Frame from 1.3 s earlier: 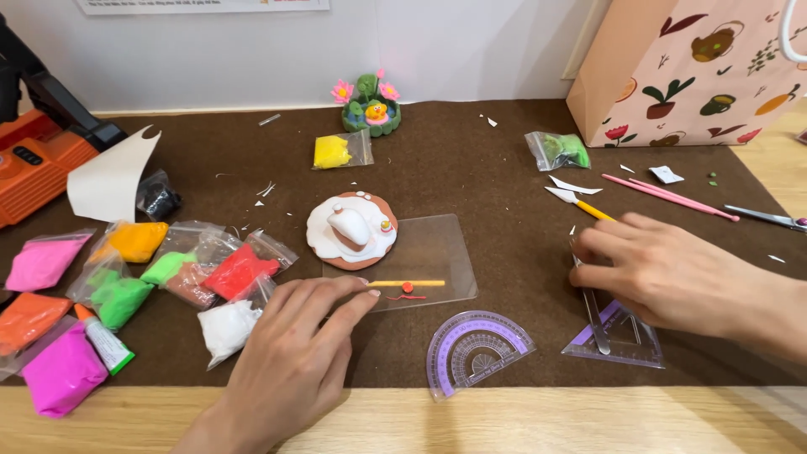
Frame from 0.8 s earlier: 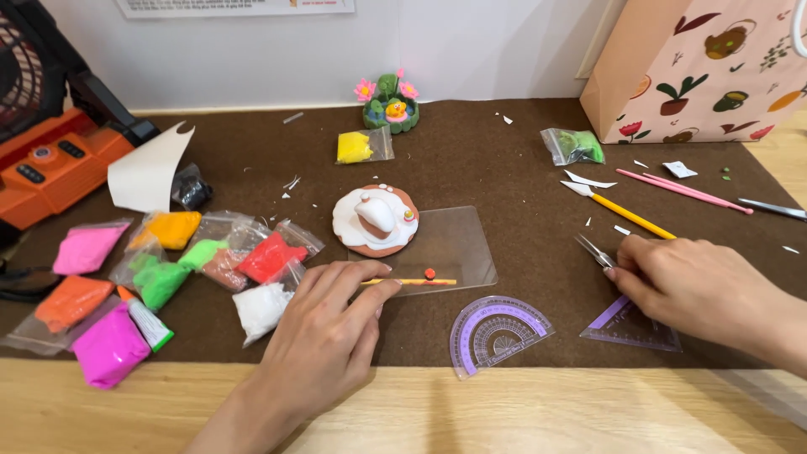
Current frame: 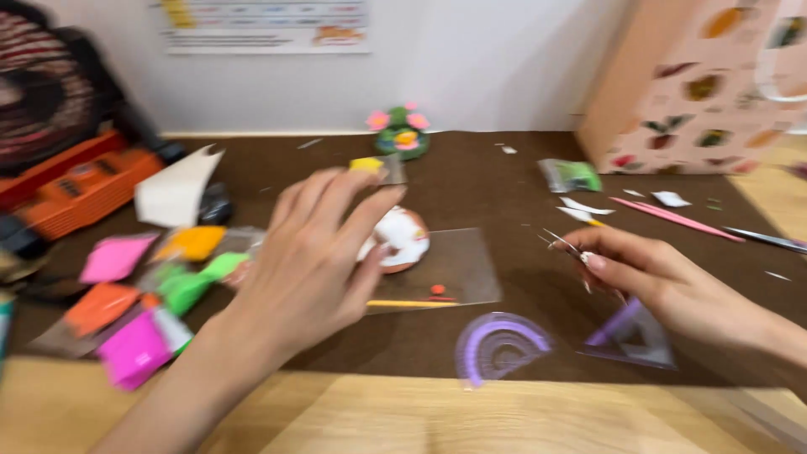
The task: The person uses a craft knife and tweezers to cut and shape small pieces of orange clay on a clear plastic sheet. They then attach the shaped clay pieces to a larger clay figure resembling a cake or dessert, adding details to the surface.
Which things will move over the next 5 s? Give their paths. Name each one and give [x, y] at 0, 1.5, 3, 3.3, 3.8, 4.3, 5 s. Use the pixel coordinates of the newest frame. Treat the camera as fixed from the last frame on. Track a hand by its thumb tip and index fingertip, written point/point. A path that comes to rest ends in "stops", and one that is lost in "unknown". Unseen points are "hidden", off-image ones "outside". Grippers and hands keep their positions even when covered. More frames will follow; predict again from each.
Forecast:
metal tweezers: [570, 248] [493, 316] [505, 315] stops
left hand: [377, 251]/[397, 196] [447, 324]/[439, 279] [450, 318]/[449, 283] stops
right hand: [589, 260]/[555, 252] [486, 323]/[492, 314] [497, 320]/[504, 319] stops

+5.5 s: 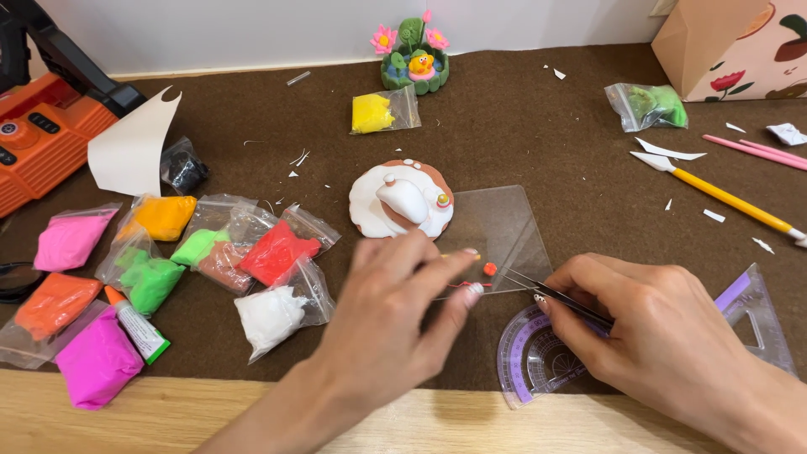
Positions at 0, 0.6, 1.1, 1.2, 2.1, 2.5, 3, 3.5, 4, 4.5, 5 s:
metal tweezers: [557, 296] [482, 250] [476, 239] [474, 239] [466, 241] [466, 240] [467, 238] [469, 236] [471, 237] [475, 235] [489, 231]
small orange clay disc: [489, 269] [432, 221] [427, 215] [428, 215] [424, 217] [424, 216] [424, 214] [424, 213] [424, 217] stops
left hand: [477, 295]/[475, 257] [399, 236]/[439, 167] [395, 234]/[423, 155] [399, 237]/[424, 155] [397, 242]/[416, 153] stops
right hand: [547, 307]/[554, 302] [473, 269]/[472, 277] [466, 262]/[474, 260] [465, 259]/[474, 262] [464, 260]/[469, 260] [465, 259]/[471, 258] [464, 258]/[470, 257] [465, 257]/[472, 253] [464, 258]/[473, 258] [463, 258]/[472, 259] [473, 252]/[480, 254]

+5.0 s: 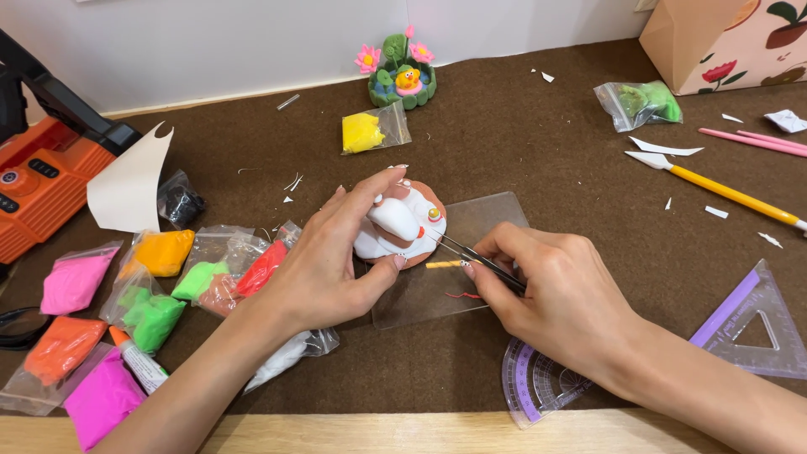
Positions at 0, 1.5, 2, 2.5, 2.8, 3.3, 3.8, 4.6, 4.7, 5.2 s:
metal tweezers: [479, 261] hidden hidden [622, 248] stops
white and brown clay figure on round base: [402, 222] [456, 233] [456, 233] [461, 210] [465, 202] [453, 180] [450, 173] [440, 176] stops
small orange clay disc: [421, 232] [421, 232] [421, 232] [434, 211] [439, 212] hidden hidden hidden hidden hidden
left hand: [395, 262]/[401, 171] [400, 244]/[381, 104] [431, 302]/[387, 204] [445, 254]/[406, 153] [453, 249]/[404, 153] [434, 229]/[382, 139] [434, 220]/[382, 137] [423, 216]/[382, 135] stops
right hand: [472, 268]/[479, 269] [517, 210]/[510, 175] [514, 299]/[511, 278] [514, 301]/[489, 264] [485, 265]/[499, 248] [463, 223]/[461, 224] [490, 244]/[487, 229] [458, 195]/[498, 212] [469, 202]/[505, 215] [454, 198]/[496, 206]

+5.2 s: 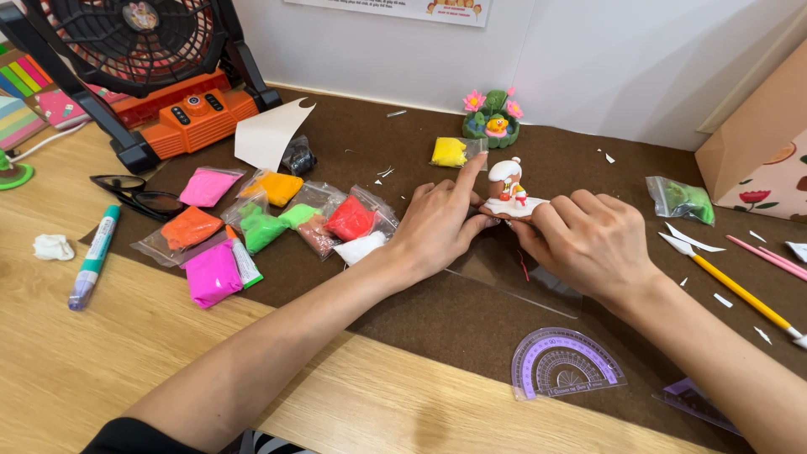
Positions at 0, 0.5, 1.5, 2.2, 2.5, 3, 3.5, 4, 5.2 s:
metal tweezers: [642, 301] [642, 301] [642, 301] [642, 301] [642, 301] [605, 262] [745, 228] [684, 259] [684, 267]
white and brown clay figure on round base: [512, 198] [512, 195] [529, 179] [603, 232] [577, 278] [561, 231] [587, 217] [593, 235] [595, 238]
left hand: [489, 222]/[482, 153] [492, 218]/[486, 153] [500, 191]/[499, 138] [487, 225]/[620, 192] [501, 281]/[565, 232] [511, 207]/[590, 211] [524, 184]/[646, 190] [537, 202]/[629, 205] [537, 208]/[627, 204]
right hand: [523, 216]/[553, 231] [531, 212]/[556, 223] [574, 208]/[567, 184] [666, 271]/[634, 244] [659, 289]/[629, 244] [602, 272]/[621, 270] [739, 243]/[726, 218] [685, 275]/[699, 263] [684, 279]/[694, 270]

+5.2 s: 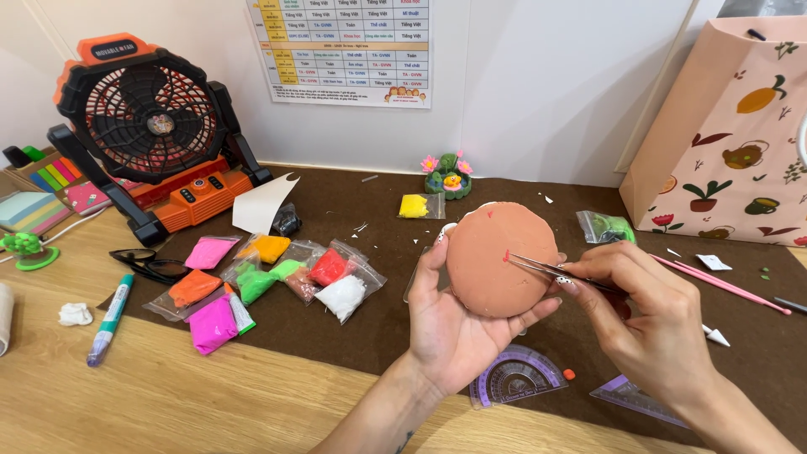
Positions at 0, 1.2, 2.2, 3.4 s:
left hand: [445, 238]/[518, 231] [445, 239]/[520, 234] [446, 238]/[524, 237] [449, 238]/[532, 241]
right hand: [565, 282]/[570, 274] [568, 281]/[570, 277] [573, 280]/[572, 274] [579, 272]/[576, 268]

